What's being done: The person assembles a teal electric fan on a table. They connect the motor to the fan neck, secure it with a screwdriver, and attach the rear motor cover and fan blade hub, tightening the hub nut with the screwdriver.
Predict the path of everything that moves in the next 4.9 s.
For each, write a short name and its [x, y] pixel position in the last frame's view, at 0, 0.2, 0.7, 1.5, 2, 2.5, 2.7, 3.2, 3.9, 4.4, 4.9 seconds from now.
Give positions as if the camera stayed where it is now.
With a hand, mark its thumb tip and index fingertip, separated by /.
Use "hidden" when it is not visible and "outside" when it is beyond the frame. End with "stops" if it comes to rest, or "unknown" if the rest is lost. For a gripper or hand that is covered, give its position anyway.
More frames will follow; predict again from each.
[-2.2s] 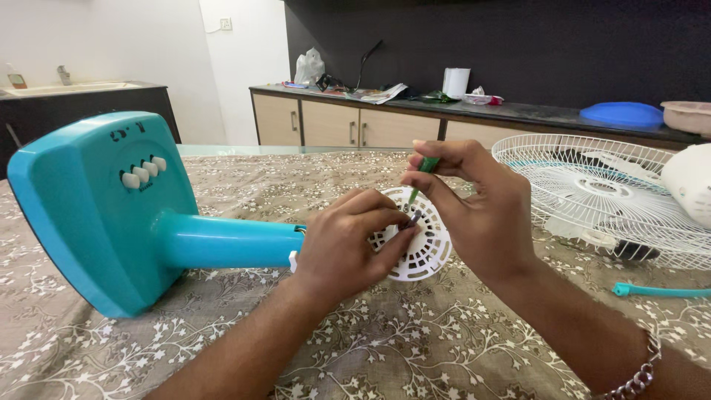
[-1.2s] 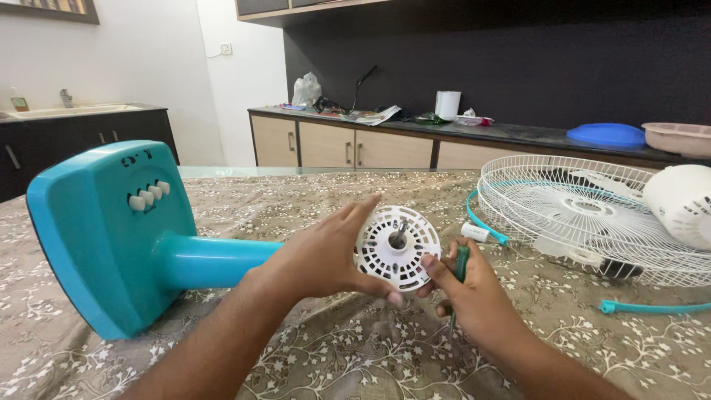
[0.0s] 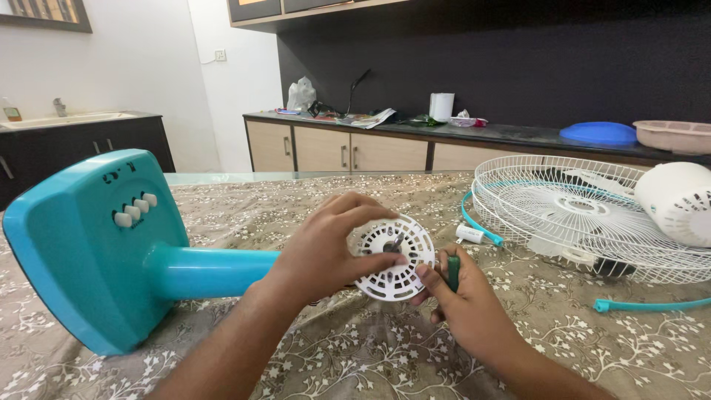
green screwdriver: [453, 274] [455, 274] [523, 254] [505, 268] [514, 265] hidden hidden hidden [531, 293] stops
small metal screw: hidden hidden hidden hidden hidden hidden hidden hidden [435, 239] [409, 251] [410, 252]
left hand: [403, 266]/[394, 216] [399, 254]/[391, 242] [396, 245]/[388, 235] [397, 250]/[389, 241] stops
right hand: [424, 265]/[428, 271] [425, 258]/[433, 270] [500, 266]/[502, 258] [502, 279]/[499, 271] [507, 272]/[503, 252] [506, 285]/[505, 287] [503, 282]/[508, 278] [491, 260]/[492, 265] [450, 240]/[440, 231] [417, 264]/[416, 250] [419, 269]/[420, 253]

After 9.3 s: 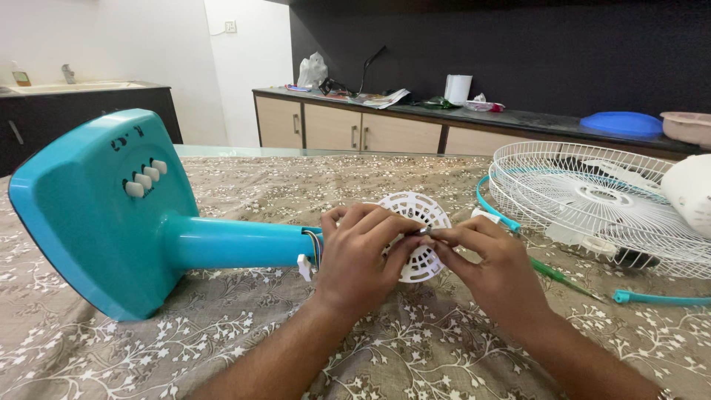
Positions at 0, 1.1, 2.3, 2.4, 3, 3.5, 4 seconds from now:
green screwdriver: [555, 276] [534, 259] [475, 200] [475, 194] [457, 193] [449, 202] [447, 200]
left hand: [418, 239]/[414, 229] [421, 235]/[414, 227] [412, 230]/[410, 221] [409, 226]/[407, 214] [412, 222]/[407, 213] [408, 220]/[403, 210] [406, 218]/[400, 210]
right hand: [433, 250]/[431, 233] [525, 262]/[527, 250] [475, 191]/[487, 180] [478, 190]/[489, 179] [446, 197]/[460, 164] [442, 199]/[444, 172] [449, 201]/[442, 170]

